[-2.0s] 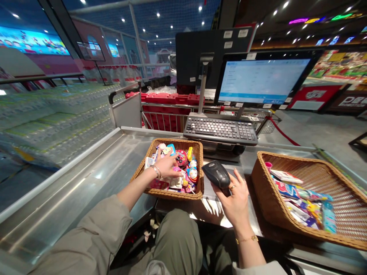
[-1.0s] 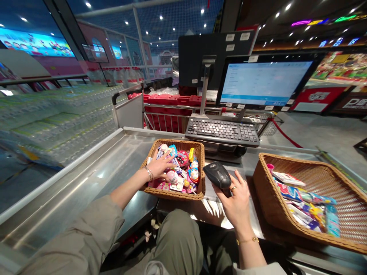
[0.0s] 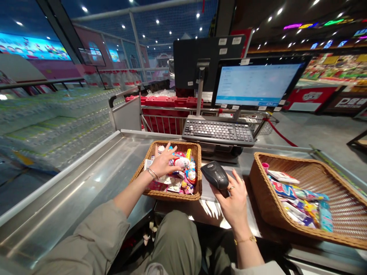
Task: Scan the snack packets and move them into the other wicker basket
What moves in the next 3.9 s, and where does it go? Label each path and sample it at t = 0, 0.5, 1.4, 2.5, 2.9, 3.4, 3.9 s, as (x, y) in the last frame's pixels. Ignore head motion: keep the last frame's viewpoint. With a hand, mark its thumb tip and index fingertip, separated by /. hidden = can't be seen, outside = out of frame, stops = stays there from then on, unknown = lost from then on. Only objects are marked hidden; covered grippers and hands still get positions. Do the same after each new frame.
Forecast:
black handheld barcode scanner: (215, 175) (217, 178) (217, 178) (216, 180) (221, 178) (237, 175) (258, 176)
white and pink egg-shaped candy: (181, 163) (190, 159) (193, 158) (192, 157) (199, 157) (210, 156) (224, 157)
left hand: (182, 170)/(179, 161) (191, 166)/(187, 156) (193, 166)/(190, 156) (193, 164)/(190, 155) unknown
right hand: (214, 186)/(217, 181) (216, 189)/(218, 182) (218, 189)/(218, 181) (217, 191)/(218, 183) (221, 190)/(223, 183) (235, 187)/(239, 180) (252, 186)/(260, 177)

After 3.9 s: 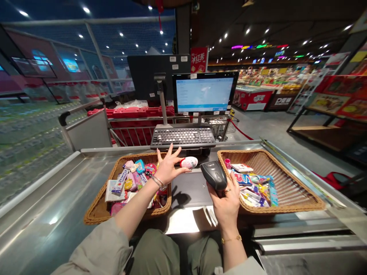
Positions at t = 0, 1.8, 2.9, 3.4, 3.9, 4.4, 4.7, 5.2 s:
black handheld barcode scanner: (214, 175) (262, 181) (178, 183) (173, 184) (172, 184) (174, 183) stops
white and pink egg-shaped candy: (189, 163) hidden (252, 200) stops
left hand: (190, 170)/(187, 161) (220, 172)/(219, 155) (146, 188)/(145, 171) (138, 192)/(142, 177) (137, 187)/(142, 185) (150, 190)/(151, 189) (148, 193)/(155, 185) (145, 190)/(151, 182)
right hand: (210, 185)/(216, 176) (242, 187)/(262, 182) (177, 193)/(180, 187) (172, 194)/(175, 188) (171, 194)/(175, 189) (173, 193)/(176, 187) stops

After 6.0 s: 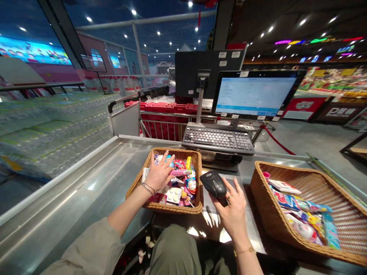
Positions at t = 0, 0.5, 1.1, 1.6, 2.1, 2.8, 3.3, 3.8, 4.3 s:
black handheld barcode scanner: (214, 185) (215, 186) (216, 187) (217, 187) (217, 187) (232, 187) (254, 186) (291, 190) (345, 211)
pink candy tube with green end: (181, 173) (192, 168) (194, 167) (195, 167) (195, 167) (208, 168) (224, 169) (246, 174) (283, 180)
left hand: (173, 175)/(174, 171) (187, 172)/(186, 169) (189, 172)/(187, 169) (189, 172)/(188, 169) (189, 172)/(189, 169) (202, 172)/(202, 169) (219, 173)/(220, 169) (244, 177)/(244, 172) (280, 176)/(282, 173)
right hand: (212, 195)/(215, 190) (217, 197)/(218, 192) (218, 198)/(219, 192) (219, 198)/(219, 192) (219, 199)/(220, 192) (233, 198)/(236, 192) (251, 196)/(255, 191) (281, 197)/(293, 194) (325, 208)/(330, 217)

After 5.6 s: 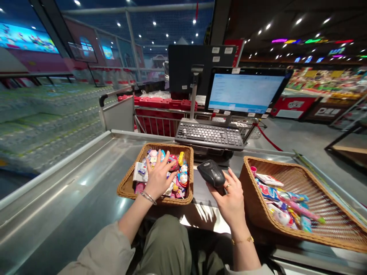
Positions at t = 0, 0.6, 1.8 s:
black handheld barcode scanner: (212, 173) (194, 179) (191, 180)
left hand: (175, 172)/(177, 163) (160, 179)/(163, 167) (164, 182)/(160, 181)
right hand: (210, 185)/(213, 178) (194, 189)/(196, 184) (190, 189)/(192, 185)

